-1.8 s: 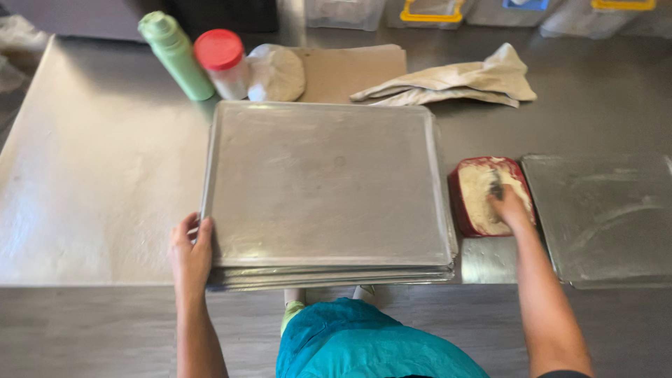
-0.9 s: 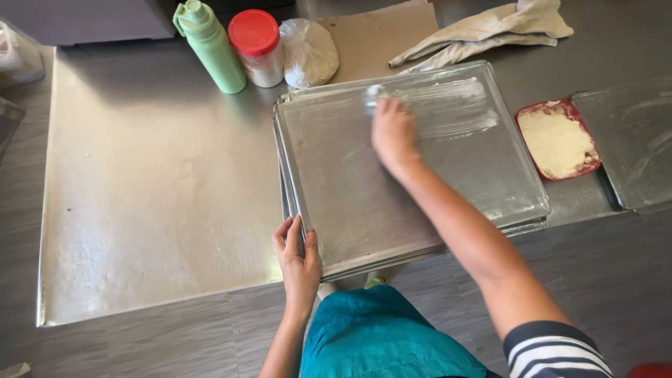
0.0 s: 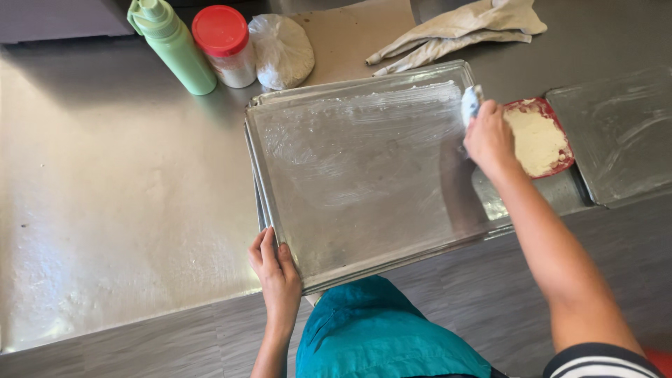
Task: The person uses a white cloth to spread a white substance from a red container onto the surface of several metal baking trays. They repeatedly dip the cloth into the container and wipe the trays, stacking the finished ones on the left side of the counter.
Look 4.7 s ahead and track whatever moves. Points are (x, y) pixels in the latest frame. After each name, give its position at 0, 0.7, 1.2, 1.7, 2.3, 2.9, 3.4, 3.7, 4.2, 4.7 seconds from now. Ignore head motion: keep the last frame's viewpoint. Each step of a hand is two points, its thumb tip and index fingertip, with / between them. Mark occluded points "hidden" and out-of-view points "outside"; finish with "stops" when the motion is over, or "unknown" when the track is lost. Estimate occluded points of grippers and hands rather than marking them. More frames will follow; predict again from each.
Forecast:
grease-covered white wiping cloth: (471, 107) (292, 112) (290, 217) (346, 212) (411, 156) (463, 94) (418, 89) (365, 103) (453, 140) (299, 233)
left hand: (283, 245)/(271, 228) (286, 248)/(276, 228) (279, 246)/(274, 230) (297, 246)/(268, 227) (293, 251)/(277, 227) (288, 255)/(274, 230) (287, 255)/(273, 231) (288, 254)/(274, 230) (289, 250)/(274, 227) (290, 245)/(284, 233)
right hand: (472, 121)/(488, 111) (313, 120)/(309, 112) (311, 227)/(308, 220) (358, 226)/(365, 216) (419, 176)/(426, 169) (456, 107)/(464, 97) (424, 102)/(436, 98) (369, 112)/(376, 114) (460, 159)/(468, 151) (317, 248)/(321, 234)

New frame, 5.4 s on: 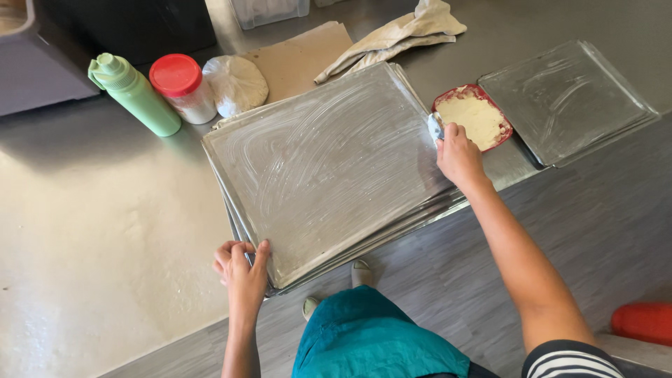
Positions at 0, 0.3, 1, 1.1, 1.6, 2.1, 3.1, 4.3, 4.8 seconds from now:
grease-covered white wiping cloth: (436, 128) (441, 131) outside outside (575, 125) (459, 106) (479, 96) (412, 75) (435, 85)
plain metal baking tray: (330, 171) (327, 169) (589, 83) (604, 80) (561, 98) stops
metal baking tray with dark spots: hidden hidden (343, 168) (343, 168) (343, 168) (343, 168) (334, 172) (111, 316) (89, 280)
left hand: (268, 247)/(255, 252) (255, 235)/(251, 215) (534, 133)/(520, 120) (559, 115)/(549, 116) (547, 172)/(543, 164) (313, 252)/(303, 238) (251, 233)/(241, 245) (135, 370)/(140, 367) outside
right hand: (437, 143)/(449, 135) (442, 141)/(455, 136) outside outside (579, 128)/(574, 118) (464, 125)/(465, 113) (487, 97)/(478, 83) (420, 82)/(410, 63) (445, 91)/(435, 73)

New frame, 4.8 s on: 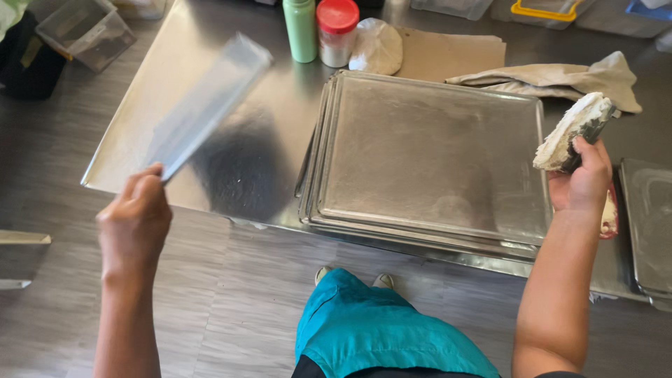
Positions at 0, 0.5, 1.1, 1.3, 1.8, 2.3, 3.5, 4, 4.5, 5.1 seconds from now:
grease-covered white wiping cloth: (573, 131) (640, 134) (538, 111) (483, 107) (450, 104) (526, 103) (349, 207) (374, 171) (547, 149) (363, 170)
metal baking tray with dark spots: (208, 109) (364, 91) (433, 162) (441, 163) (437, 160) (427, 164) (433, 155) (435, 166) stops
left hand: (155, 174)/(152, 190) (261, 147)/(245, 135) (346, 170)/(349, 156) (349, 171)/(346, 157) (349, 173)/(345, 153) (345, 182)/(337, 156) (316, 151)/(342, 152) (339, 165)/(343, 156) (342, 168)/(340, 151) (333, 160)/(339, 151)
right hand: (580, 141)/(581, 120) (650, 148)/(654, 121) (534, 130)/(549, 120) (484, 124)/(493, 116) (456, 108)/(461, 107) (521, 123)/(531, 114) (366, 227)/(364, 216) (380, 195)/(387, 184) (543, 165)/(559, 158) (366, 188)/(376, 180)

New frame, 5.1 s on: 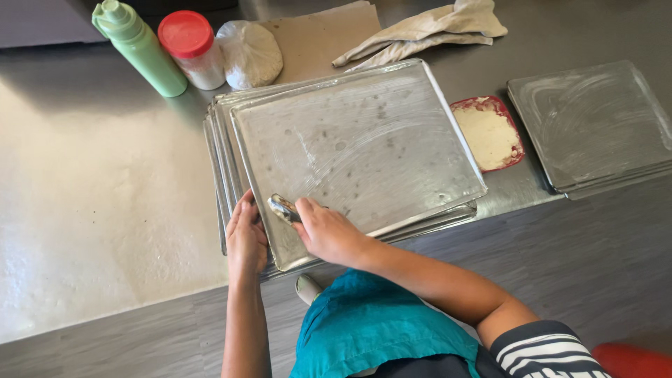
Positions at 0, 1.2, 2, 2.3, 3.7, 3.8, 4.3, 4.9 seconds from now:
grease-covered white wiping cloth: (284, 209) (382, 95) (255, 163) (292, 260) (623, 205) outside outside (482, 115)
metal baking tray with dark spots: (353, 161) (354, 165) (360, 169) (363, 168) (460, 145) (536, 122) (650, 123) (614, 140)
left hand: (249, 207)/(252, 191) (269, 218)/(256, 194) (249, 211)/(262, 195) (245, 208)/(260, 195) (340, 162)/(333, 137) (409, 130)/(405, 103) (583, 133)/(571, 122) (368, 183)/(361, 165)
right hand: (295, 227)/(301, 213) (389, 108)/(397, 104) (280, 177)/(274, 167) (318, 267)/(314, 254) (642, 214)/(639, 183) outside outside (488, 133)/(490, 121)

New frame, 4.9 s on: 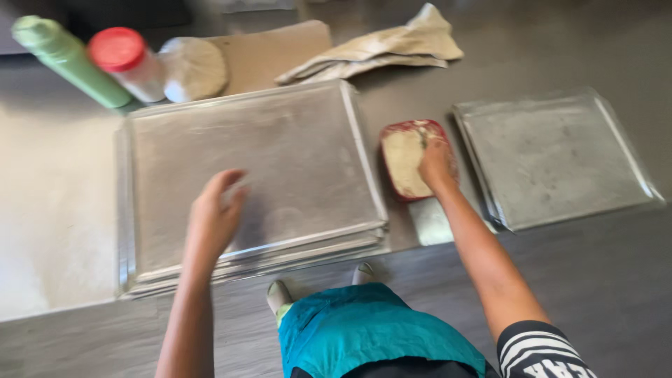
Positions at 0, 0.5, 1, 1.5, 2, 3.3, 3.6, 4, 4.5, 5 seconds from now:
grease-covered white wiping cloth: (425, 138) (431, 127) (405, 147) (414, 150) (428, 104) (432, 106) (488, 102) (388, 115) (354, 87) (164, 157)
dull metal baking tray: (250, 176) (250, 176) (257, 185) (254, 187) outside outside outside (249, 174) (261, 177) (263, 168)
left hand: (245, 193)/(242, 176) (139, 221)/(133, 210) (155, 213)/(152, 211) (155, 191)/(165, 190) outside outside outside (154, 202)/(150, 189) (192, 209)/(176, 187) (177, 202)/(170, 180)
right hand: (430, 156)/(434, 144) (440, 127)/(434, 119) (409, 151)/(406, 136) (421, 149)/(411, 138) (436, 110)/(428, 98) (442, 110)/(430, 97) (498, 117)/(488, 104) (392, 120)/(391, 108) (356, 107)/(360, 93) (182, 174)/(181, 161)

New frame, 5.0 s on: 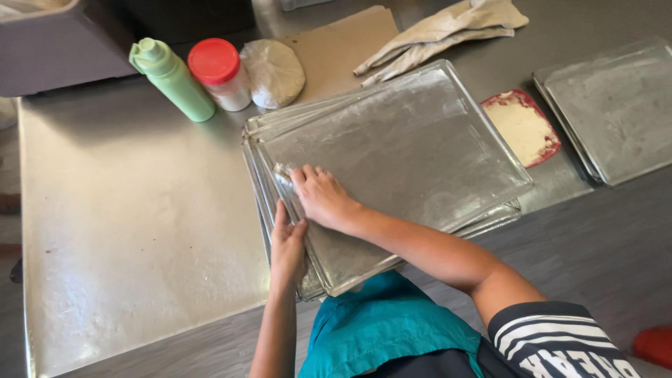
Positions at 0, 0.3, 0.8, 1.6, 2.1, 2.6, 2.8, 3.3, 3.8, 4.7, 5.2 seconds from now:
grease-covered white wiping cloth: (282, 175) (361, 161) (386, 147) (481, 125) (318, 188) (425, 70) (346, 150) (438, 71) (270, 144) (476, 119) (336, 186)
dull metal baking tray: (391, 173) (381, 172) (376, 173) (372, 172) (377, 171) (377, 178) (378, 177) (373, 178) (381, 175) (376, 173) (381, 170)
left hand: (303, 221)/(281, 198) (294, 223)/(276, 200) (271, 215)/(274, 196) (287, 218)/(274, 197) (281, 214)/(277, 195) (291, 221)/(275, 200) (289, 220)/(274, 198) (286, 220)/(275, 199) (288, 219)/(277, 198) (287, 216)/(275, 194) (294, 217)/(275, 194)
right hand: (302, 191)/(300, 178) (376, 181)/(380, 170) (398, 170)/(403, 157) (485, 141)/(491, 132) (329, 195)/(336, 186) (432, 87)/(435, 73) (361, 166)/(361, 155) (439, 84)/(450, 75) (292, 153)/(287, 143) (479, 131)/(489, 120) (353, 200)/(356, 192)

